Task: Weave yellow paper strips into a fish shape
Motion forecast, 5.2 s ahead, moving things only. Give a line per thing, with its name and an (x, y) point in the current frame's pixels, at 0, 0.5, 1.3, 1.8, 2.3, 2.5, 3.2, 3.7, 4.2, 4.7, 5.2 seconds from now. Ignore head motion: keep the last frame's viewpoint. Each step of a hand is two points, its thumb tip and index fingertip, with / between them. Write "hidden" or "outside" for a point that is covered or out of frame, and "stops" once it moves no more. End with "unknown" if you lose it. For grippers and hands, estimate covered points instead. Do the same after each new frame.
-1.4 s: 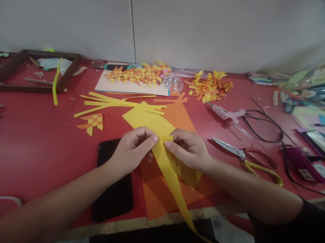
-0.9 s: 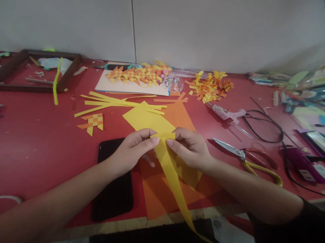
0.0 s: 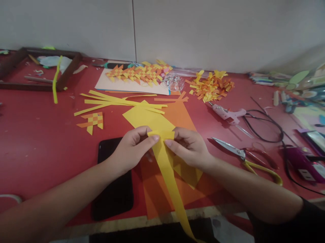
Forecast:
long yellow paper strip: (170, 177) (173, 177) (172, 172) (170, 169) (170, 169) (171, 169) (170, 170) (169, 166) (166, 163) (166, 160) (165, 157)
left hand: (159, 136)/(153, 143) (163, 140)/(162, 145) (164, 141)/(163, 149) (161, 139)/(161, 146) (162, 140)/(162, 148) (163, 140)/(164, 145) (161, 137)/(161, 140) (161, 139)/(161, 145) (165, 142)/(164, 151) (159, 138)/(159, 145) (164, 142)/(165, 151)
right hand: (166, 140)/(175, 148) (169, 136)/(175, 144) (169, 136)/(178, 145) (168, 141)/(178, 150) (167, 141)/(172, 148) (168, 140)/(169, 146) (167, 139)/(175, 146) (167, 140)/(177, 147) (169, 139)/(173, 145) (168, 139)/(175, 147) (169, 134)/(168, 141)

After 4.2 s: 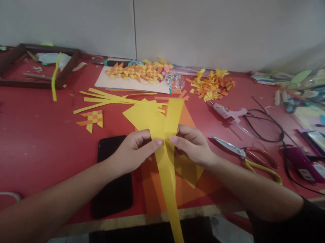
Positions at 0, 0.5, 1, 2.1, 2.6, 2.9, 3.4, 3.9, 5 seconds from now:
long yellow paper strip: (167, 162) (166, 158) (165, 156) (169, 155) (170, 155) (169, 151) (169, 151) (170, 148) (168, 141)
left hand: (165, 141)/(164, 149) (160, 136)/(159, 144) (164, 141)/(165, 150) (161, 142)/(152, 156) (164, 146)/(160, 157) (162, 143)/(156, 157) (166, 147)/(168, 155) (170, 152)/(165, 161) (168, 151)/(165, 163)
right hand: (170, 137)/(174, 144) (168, 137)/(175, 146) (170, 133)/(169, 140) (169, 138)/(177, 148) (170, 142)/(170, 149) (170, 138)/(171, 144) (169, 148)/(178, 156) (170, 143)/(177, 153) (168, 145)/(180, 155)

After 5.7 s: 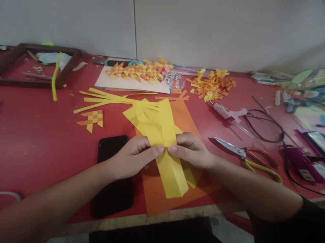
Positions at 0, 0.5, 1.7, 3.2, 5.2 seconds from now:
long yellow paper strip: (169, 140) (171, 135) (176, 121) (174, 111) (167, 121)
second yellow paper strip: hidden hidden (155, 126) (149, 124) (164, 154)
left hand: (165, 147)/(161, 161) (163, 146)/(158, 159) (167, 151)/(161, 164) (164, 140)/(163, 154) (139, 117)/(132, 105)
right hand: (168, 148)/(172, 157) (168, 147)/(172, 156) (170, 139)/(173, 150) (170, 143)/(171, 150) (201, 119)/(207, 128)

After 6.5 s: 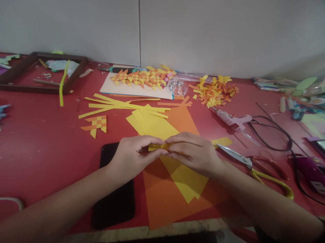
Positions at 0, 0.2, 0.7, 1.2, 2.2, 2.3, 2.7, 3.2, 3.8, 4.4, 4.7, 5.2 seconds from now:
long yellow paper strip: (178, 145) (178, 146) (183, 127) (192, 140) (199, 131) (201, 130) (199, 133) (201, 128) (205, 126) (200, 130) (199, 132) (196, 130)
left hand: (166, 152)/(164, 146) (166, 156)/(167, 145) (159, 140)/(156, 135) (168, 150)/(167, 145) (165, 145)/(161, 139) (164, 146)/(161, 139) (164, 147)/(155, 142) (168, 151)/(162, 142) (166, 146)/(158, 141) (169, 150)/(166, 144) (168, 153)/(163, 141) (170, 148)/(167, 147)
right hand: (170, 154)/(168, 153) (170, 151)/(168, 152) (173, 157)/(174, 161) (167, 153)/(167, 150) (174, 140)/(179, 147) (174, 139)/(179, 148) (171, 140)/(178, 149) (169, 145)/(176, 151) (171, 143)/(177, 148) (169, 147)/(172, 152) (168, 145)/(172, 150) (168, 145)/(175, 152)

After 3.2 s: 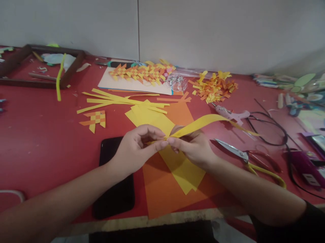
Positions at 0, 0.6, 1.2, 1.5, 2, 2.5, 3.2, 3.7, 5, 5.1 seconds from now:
long yellow paper strip: (199, 122) (203, 120) (199, 124) (197, 126) (194, 124) (191, 118) (193, 123) (197, 118) stops
left hand: (167, 145)/(161, 136) (165, 140)/(157, 135) (168, 144)/(165, 138) (167, 146)/(162, 135) (169, 142)/(165, 141) (152, 125)/(146, 121) (167, 146)/(161, 138) (171, 154)/(161, 160) (170, 152)/(157, 161) (170, 153)/(157, 162)
right hand: (168, 138)/(175, 145) (170, 136)/(176, 142) (167, 141)/(170, 146) (167, 139)/(170, 144) (167, 138)/(173, 146) (181, 121)/(183, 129) (171, 140)/(177, 143) (168, 153)/(173, 155) (169, 147)/(173, 149) (169, 147)/(172, 150)

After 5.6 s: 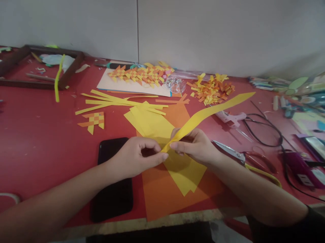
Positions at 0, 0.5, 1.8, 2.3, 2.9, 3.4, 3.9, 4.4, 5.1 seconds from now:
long yellow paper strip: (194, 121) (182, 126) (179, 131) (176, 134) (169, 140) (169, 142) (165, 147) (161, 153) (156, 160)
left hand: (168, 155)/(155, 164) (168, 154)/(165, 166) (168, 152)/(164, 156) (166, 151)/(162, 155) (167, 149)/(162, 156) (167, 152)/(161, 157) (166, 154)/(157, 162) (166, 152)/(160, 161) (167, 152)/(161, 161)
right hand: (169, 149)/(175, 147) (170, 143)/(176, 145) (168, 140)/(171, 145) (169, 139)/(171, 142) (166, 145)/(170, 147) (168, 146)/(176, 146) (166, 148)/(172, 149) (165, 147)/(172, 150) (171, 136)/(178, 140)

